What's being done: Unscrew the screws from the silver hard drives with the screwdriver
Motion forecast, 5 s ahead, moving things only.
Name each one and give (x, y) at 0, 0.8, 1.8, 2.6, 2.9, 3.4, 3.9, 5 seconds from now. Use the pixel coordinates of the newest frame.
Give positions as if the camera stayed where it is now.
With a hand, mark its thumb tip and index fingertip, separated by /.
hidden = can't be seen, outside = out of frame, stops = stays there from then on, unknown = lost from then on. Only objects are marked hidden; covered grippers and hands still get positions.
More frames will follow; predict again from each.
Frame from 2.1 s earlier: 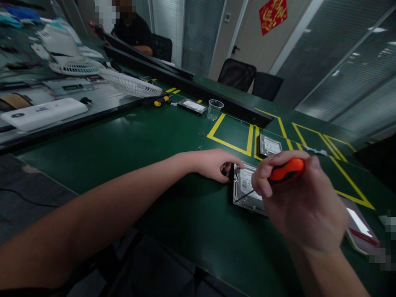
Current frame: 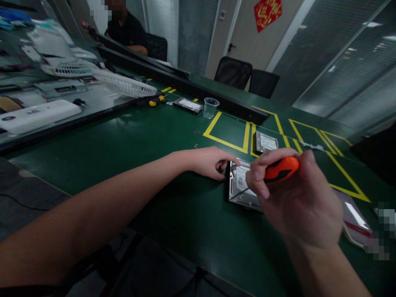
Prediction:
right hand: (310, 149)/(269, 163) (289, 157)/(280, 161) (284, 161)/(279, 162) (311, 153)/(272, 159) (272, 169)/(282, 165) (277, 165)/(281, 162) (279, 167)/(284, 164) (284, 163)/(283, 162)

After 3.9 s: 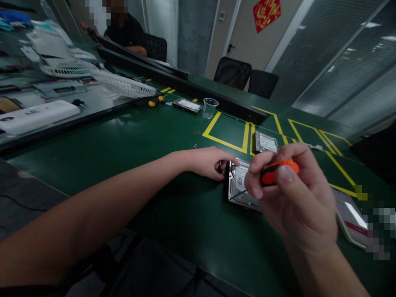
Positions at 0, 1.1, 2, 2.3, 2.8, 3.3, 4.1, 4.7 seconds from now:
orange and black screwdriver: (271, 175) (274, 175) (271, 176) (273, 173) (273, 173) (275, 173) (283, 171) (295, 186)
left hand: (222, 178)/(235, 171) (221, 178)/(237, 170) (221, 178)/(235, 170) (222, 178)/(237, 170) (221, 178)/(236, 170) (221, 178)/(236, 171) (221, 178)/(239, 169) (196, 143)/(193, 142)
right hand: (277, 166)/(282, 163) (282, 163)/(281, 162) (293, 161)/(277, 168) (309, 153)/(272, 155) (308, 153)/(269, 159) (308, 154)/(269, 162) (321, 159)/(282, 165) (275, 179)/(279, 182)

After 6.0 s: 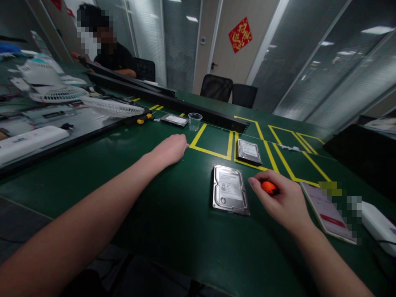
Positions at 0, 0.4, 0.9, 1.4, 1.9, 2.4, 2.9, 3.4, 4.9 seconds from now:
orange and black screwdriver: (269, 187) (251, 196) (255, 198) (274, 196) (268, 210) (267, 210) (265, 210) (265, 209) (264, 207)
left hand: (188, 146)/(185, 148) (239, 179)/(233, 182) (240, 179)/(235, 185) (235, 176)/(230, 182) (214, 157)/(209, 162) (215, 158)/(206, 165) stops
right hand: (252, 182)/(255, 184) (236, 191)/(238, 187) (239, 189)/(239, 186) (254, 189)/(252, 188) (261, 218)/(254, 218) (255, 216)/(251, 217) (253, 215)/(252, 219) (253, 215)/(252, 220) (251, 212)/(249, 215)

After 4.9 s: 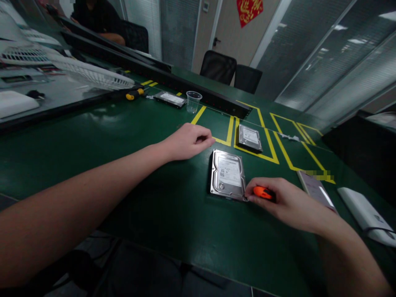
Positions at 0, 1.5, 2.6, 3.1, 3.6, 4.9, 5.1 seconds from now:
orange and black screwdriver: (264, 193) (320, 173) (303, 174) (304, 176) (310, 180) (304, 184) (307, 182)
left hand: (214, 142)/(205, 148) (203, 168)/(222, 161) stops
right hand: (249, 198)/(247, 201) (363, 155)/(320, 166) (341, 156)/(305, 169) (343, 161)/(307, 170) (350, 161)/(310, 175) (340, 179)/(313, 177) (345, 173)/(319, 171)

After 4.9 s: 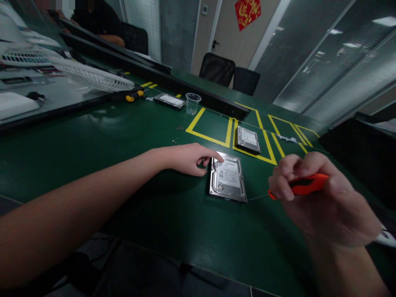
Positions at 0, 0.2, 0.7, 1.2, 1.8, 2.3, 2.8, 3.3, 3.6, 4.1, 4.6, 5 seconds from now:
right hand: (333, 180)/(309, 178) (338, 175)/(314, 172) (329, 170)/(312, 170) (322, 176)/(315, 173) (328, 176)/(313, 173) (336, 178)/(315, 178) (333, 177)/(312, 178) (339, 172)/(312, 180) (349, 166)/(311, 170) (346, 162)/(304, 168) (327, 168)/(312, 171) (330, 169)/(312, 170)

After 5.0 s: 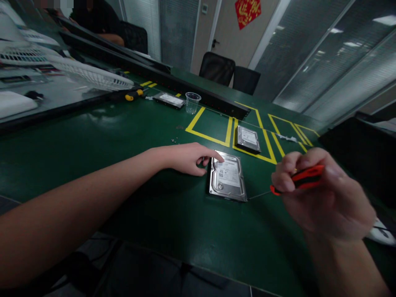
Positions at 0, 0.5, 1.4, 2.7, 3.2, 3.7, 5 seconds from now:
orange and black screwdriver: (299, 179) (300, 176) (302, 177) (300, 181) (300, 179) (338, 186) (229, 159)
silver hard drive: (228, 176) (228, 176) (228, 176) (228, 176) (228, 176) (228, 176) (217, 142)
left hand: (203, 172)/(223, 162) (203, 171)/(223, 163) (203, 171)/(223, 162) (203, 171)/(224, 163) (203, 171)/(224, 162) (202, 170)/(224, 160) (176, 111)/(177, 107)
right hand: (331, 168)/(313, 169) (334, 164)/(311, 168) (335, 161)/(308, 170) (325, 168)/(309, 171) (306, 166)/(299, 168) (357, 171)/(327, 176) (222, 158)/(221, 153)

